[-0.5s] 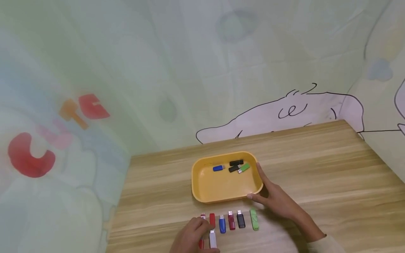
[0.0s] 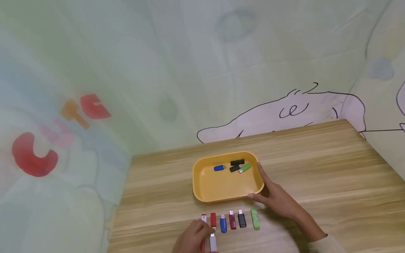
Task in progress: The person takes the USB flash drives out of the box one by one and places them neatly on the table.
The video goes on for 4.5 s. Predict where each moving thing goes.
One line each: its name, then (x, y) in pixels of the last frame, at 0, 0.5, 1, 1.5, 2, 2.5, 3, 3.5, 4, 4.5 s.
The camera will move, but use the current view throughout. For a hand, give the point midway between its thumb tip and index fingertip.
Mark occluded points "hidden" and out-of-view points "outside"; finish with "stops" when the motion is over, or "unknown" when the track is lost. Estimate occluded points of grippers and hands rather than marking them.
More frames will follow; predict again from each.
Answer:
left hand: (212, 240) (209, 244) (209, 242) (210, 244) (211, 244) (209, 238) (206, 220) (208, 204) (211, 189) (218, 178)

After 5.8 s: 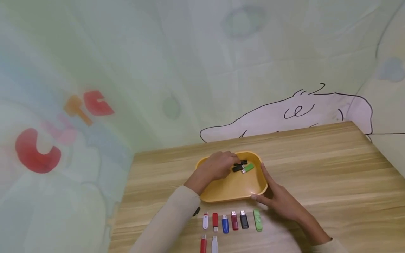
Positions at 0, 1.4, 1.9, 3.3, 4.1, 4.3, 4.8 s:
black USB flash drive: (237, 168) (233, 176) (232, 179) (233, 180) (231, 182) (230, 183) (229, 187)
left hand: (228, 166) (227, 179) (226, 181) (227, 182) (226, 183) (225, 183) (224, 187)

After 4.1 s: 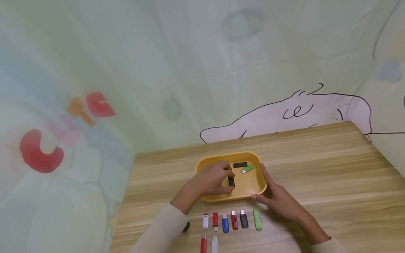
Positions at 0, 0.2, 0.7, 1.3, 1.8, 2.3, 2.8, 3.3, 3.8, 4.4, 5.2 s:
black USB flash drive: (231, 181) (230, 183) (229, 186) (223, 191) (220, 196) (219, 202) (217, 208) (218, 216) (219, 225) (222, 234) (226, 244)
left hand: (226, 183) (225, 183) (224, 187) (219, 192) (215, 196) (214, 202) (213, 208) (213, 215) (215, 225) (218, 235) (221, 245)

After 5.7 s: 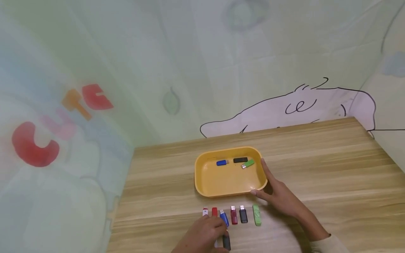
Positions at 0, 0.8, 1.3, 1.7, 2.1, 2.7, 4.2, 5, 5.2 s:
left hand: (223, 243) (222, 243) (222, 244) (222, 245) (222, 245) (223, 236) (222, 182) (225, 168) (228, 165)

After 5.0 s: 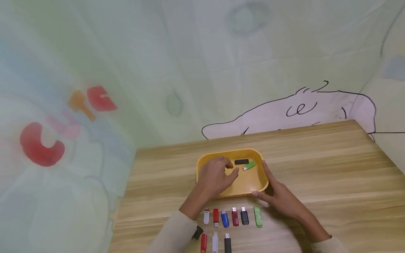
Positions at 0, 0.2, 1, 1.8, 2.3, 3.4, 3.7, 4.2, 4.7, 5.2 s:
left hand: (227, 169) (229, 166) (233, 161) (236, 161) (237, 162) (238, 160) (238, 160) (237, 162) (235, 164) (233, 170)

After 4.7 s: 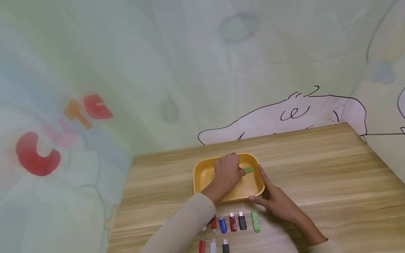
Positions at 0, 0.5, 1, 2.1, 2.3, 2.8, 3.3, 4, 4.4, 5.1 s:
long black USB flash drive: hidden hidden (231, 177) (232, 182) (232, 184) (230, 191) (234, 200) (234, 212) (234, 218) (235, 229)
left hand: (232, 168) (230, 174) (225, 178) (226, 180) (228, 182) (225, 188) (229, 197) (230, 209) (231, 215) (231, 225)

